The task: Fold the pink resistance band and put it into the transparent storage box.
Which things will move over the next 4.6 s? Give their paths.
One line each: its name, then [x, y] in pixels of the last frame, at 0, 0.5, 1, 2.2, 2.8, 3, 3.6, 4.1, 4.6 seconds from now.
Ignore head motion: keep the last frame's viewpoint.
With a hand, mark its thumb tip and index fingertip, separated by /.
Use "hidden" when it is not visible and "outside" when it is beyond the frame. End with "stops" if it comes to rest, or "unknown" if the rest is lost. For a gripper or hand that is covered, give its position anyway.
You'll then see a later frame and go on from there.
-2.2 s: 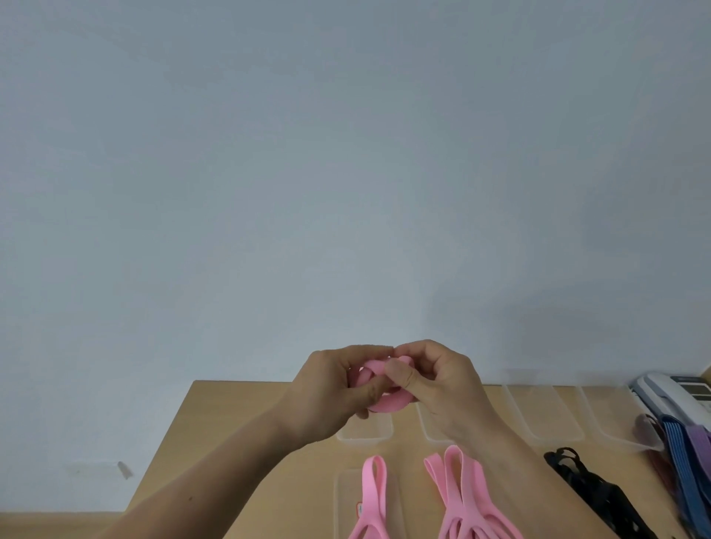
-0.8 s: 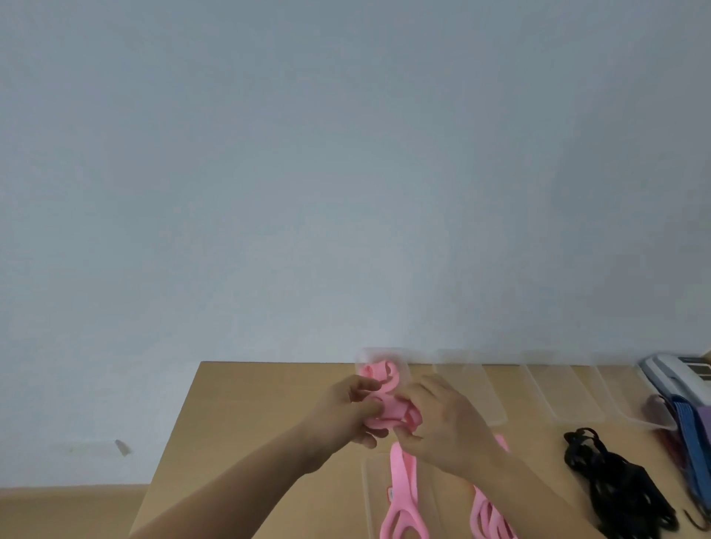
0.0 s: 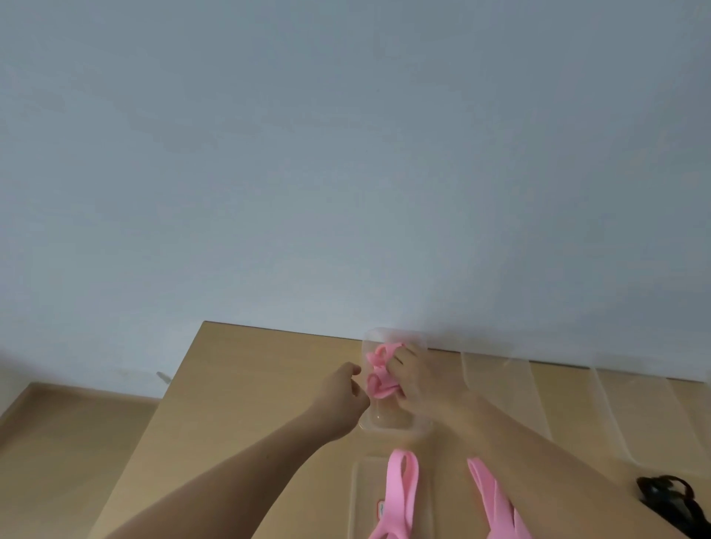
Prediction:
pink resistance band: [383, 383] [387, 383] [398, 385] [390, 413] stops
pink resistance band: [399, 502] [399, 502] [399, 502] [399, 502] [399, 502] [397, 524] [403, 538] outside outside
left hand: [359, 391]/[359, 367] [371, 381]/[371, 355] [373, 402]/[375, 391] [358, 397]/[373, 370] [356, 519]/[374, 492] outside/[373, 499] [400, 479]/[399, 480] [485, 536]/[475, 533] outside/[444, 519]
right hand: [400, 386]/[392, 367] [407, 418]/[402, 381] [407, 397]/[408, 386] [400, 425]/[391, 400] outside outside [458, 472]/[446, 497] [497, 491]/[483, 499] [533, 536]/outside

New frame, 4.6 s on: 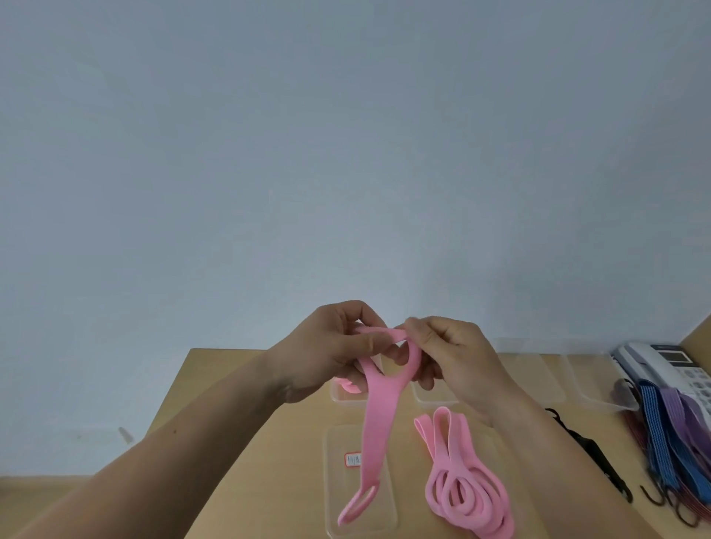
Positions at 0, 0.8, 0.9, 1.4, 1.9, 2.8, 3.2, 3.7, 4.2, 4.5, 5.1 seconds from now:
pink resistance band: [379, 417] [395, 413] [390, 415] [384, 391] [396, 402] [386, 385] [395, 386] [381, 393] [381, 385] [376, 394] [384, 394]
left hand: [392, 340]/[379, 342] [390, 337]/[398, 359] [387, 336]/[393, 357] [392, 343]/[390, 340] [393, 342]/[399, 357] [394, 338]/[387, 321] [397, 340]/[393, 336] [384, 348]/[388, 334] [379, 361]/[382, 337] [381, 342]/[380, 332] [386, 346]/[380, 329]
right hand: [407, 318]/[395, 348] [406, 340]/[402, 340] [405, 341]/[400, 342] [403, 337]/[401, 334] [403, 339]/[400, 332] [402, 330]/[395, 324] [393, 334]/[394, 323] [399, 333]/[393, 331] [388, 344]/[390, 334] [385, 347]/[388, 328] [391, 332]/[389, 333]

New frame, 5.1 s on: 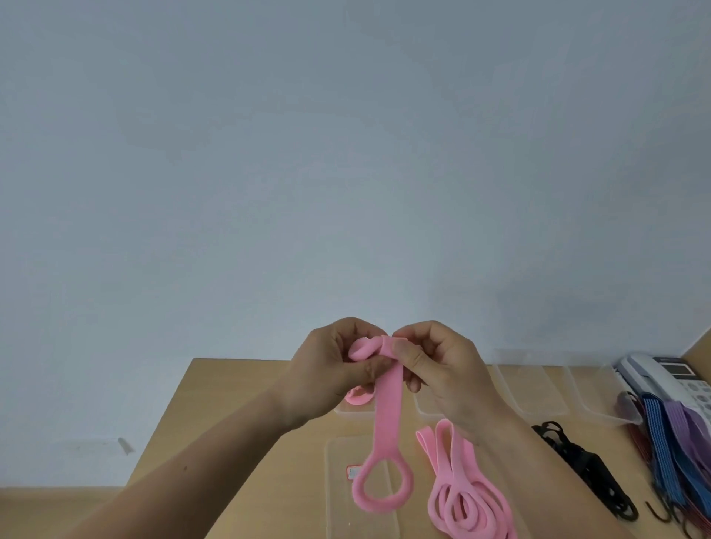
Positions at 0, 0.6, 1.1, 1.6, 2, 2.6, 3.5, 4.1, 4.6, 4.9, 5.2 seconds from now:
pink resistance band: [387, 406] [387, 393] [393, 384] [387, 394] [385, 395] [388, 400] [388, 394] [387, 396] [390, 395] [388, 389] [386, 379]
left hand: [389, 358]/[383, 341] [386, 362]/[382, 352] [389, 368]/[389, 350] [385, 377]/[374, 359] [382, 357]/[377, 347] [385, 380]/[374, 357] [386, 377]/[376, 353] [389, 393]/[383, 361] [386, 393]/[387, 375] [385, 398]/[385, 365] [375, 389]/[379, 360]
right hand: [394, 345]/[392, 345] [388, 375]/[394, 347] [394, 353]/[397, 363] [387, 370]/[391, 346] [386, 361]/[387, 341] [384, 356]/[387, 353] [392, 353]/[385, 377] [383, 370]/[382, 378] [386, 407]/[385, 361] [389, 364]/[392, 351] [384, 366]/[384, 366]

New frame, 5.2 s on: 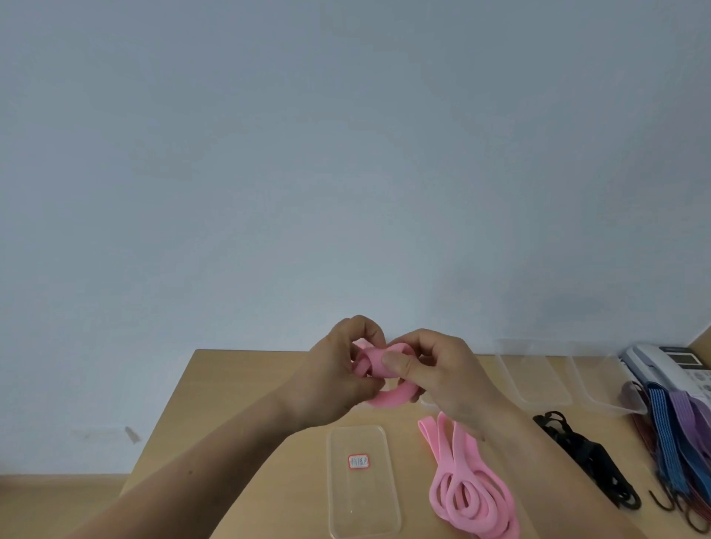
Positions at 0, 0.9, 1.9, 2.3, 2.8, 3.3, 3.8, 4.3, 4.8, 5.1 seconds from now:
pink resistance band: [387, 370] [396, 354] [387, 363] [375, 355] [362, 352] [352, 378] [368, 386] [353, 398] [358, 396] [361, 395]
left hand: [375, 379]/[379, 351] [382, 350]/[371, 352] [389, 356]/[393, 343] [370, 352]/[367, 338] [355, 350]/[351, 333] [341, 364]/[344, 367] [324, 380]/[321, 375] [334, 393]/[331, 378] [350, 381]/[358, 355] [353, 385]/[360, 361]
right hand: [384, 357]/[384, 356] [401, 345]/[404, 338] [385, 359]/[390, 340] [395, 357]/[395, 338] [381, 351]/[385, 340] [339, 387]/[346, 361] [374, 389]/[371, 369] [359, 397]/[352, 384] [361, 404]/[365, 393] [372, 396]/[367, 388]

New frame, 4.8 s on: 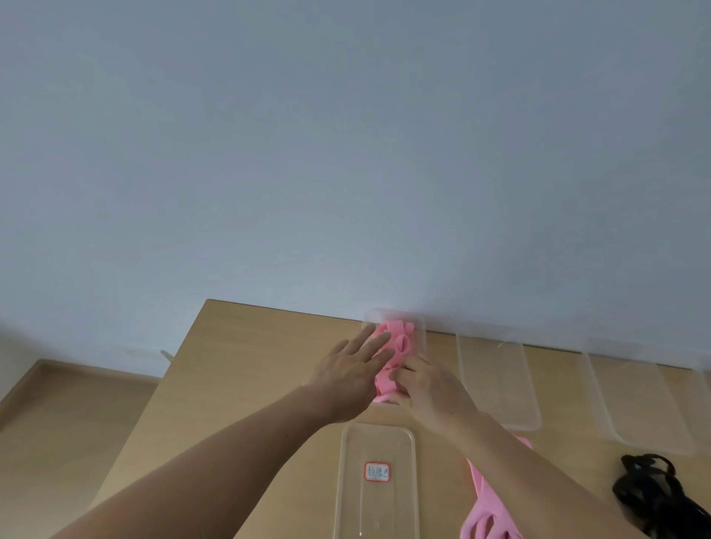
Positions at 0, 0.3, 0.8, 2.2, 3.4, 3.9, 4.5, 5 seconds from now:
transparent lid with label: [377, 486] [377, 486] [377, 486] [380, 493] [394, 360] [398, 360] [393, 366] [396, 368]
left hand: [378, 375]/[392, 340] [381, 379]/[394, 347] [373, 376]/[388, 343] [307, 452]/[316, 428] [360, 335]/[361, 344] [360, 340]/[363, 348] [361, 341]/[376, 323] [398, 350]/[384, 325]
right hand: [388, 404]/[395, 391] [403, 398]/[398, 387] [405, 395]/[400, 378] [377, 477]/[395, 485] [408, 329]/[421, 341] [412, 329]/[423, 344] [406, 337]/[423, 342] [408, 332]/[423, 347]

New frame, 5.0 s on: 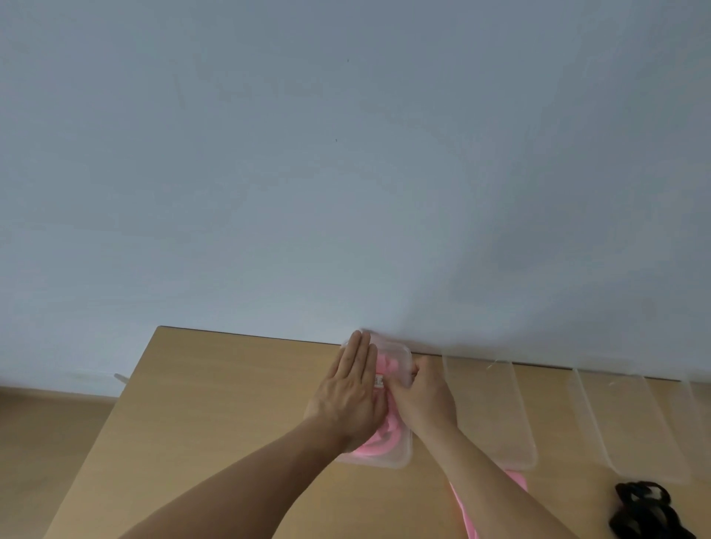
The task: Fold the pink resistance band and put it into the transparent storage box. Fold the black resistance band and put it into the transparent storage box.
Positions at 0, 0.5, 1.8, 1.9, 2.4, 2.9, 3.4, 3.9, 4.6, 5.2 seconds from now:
left hand: [379, 384]/[363, 352] [383, 393]/[368, 366] [384, 383]/[388, 347] [383, 382]/[388, 346] [393, 398]/[389, 353] [416, 434]/[416, 388] outside/[477, 535] [497, 535]/[517, 516] outside outside
right hand: [391, 361]/[407, 376] [416, 343]/[412, 358] [402, 453]/[404, 450] [403, 453]/[404, 452] [402, 445]/[404, 449] [473, 477]/[464, 485] outside outside outside outside

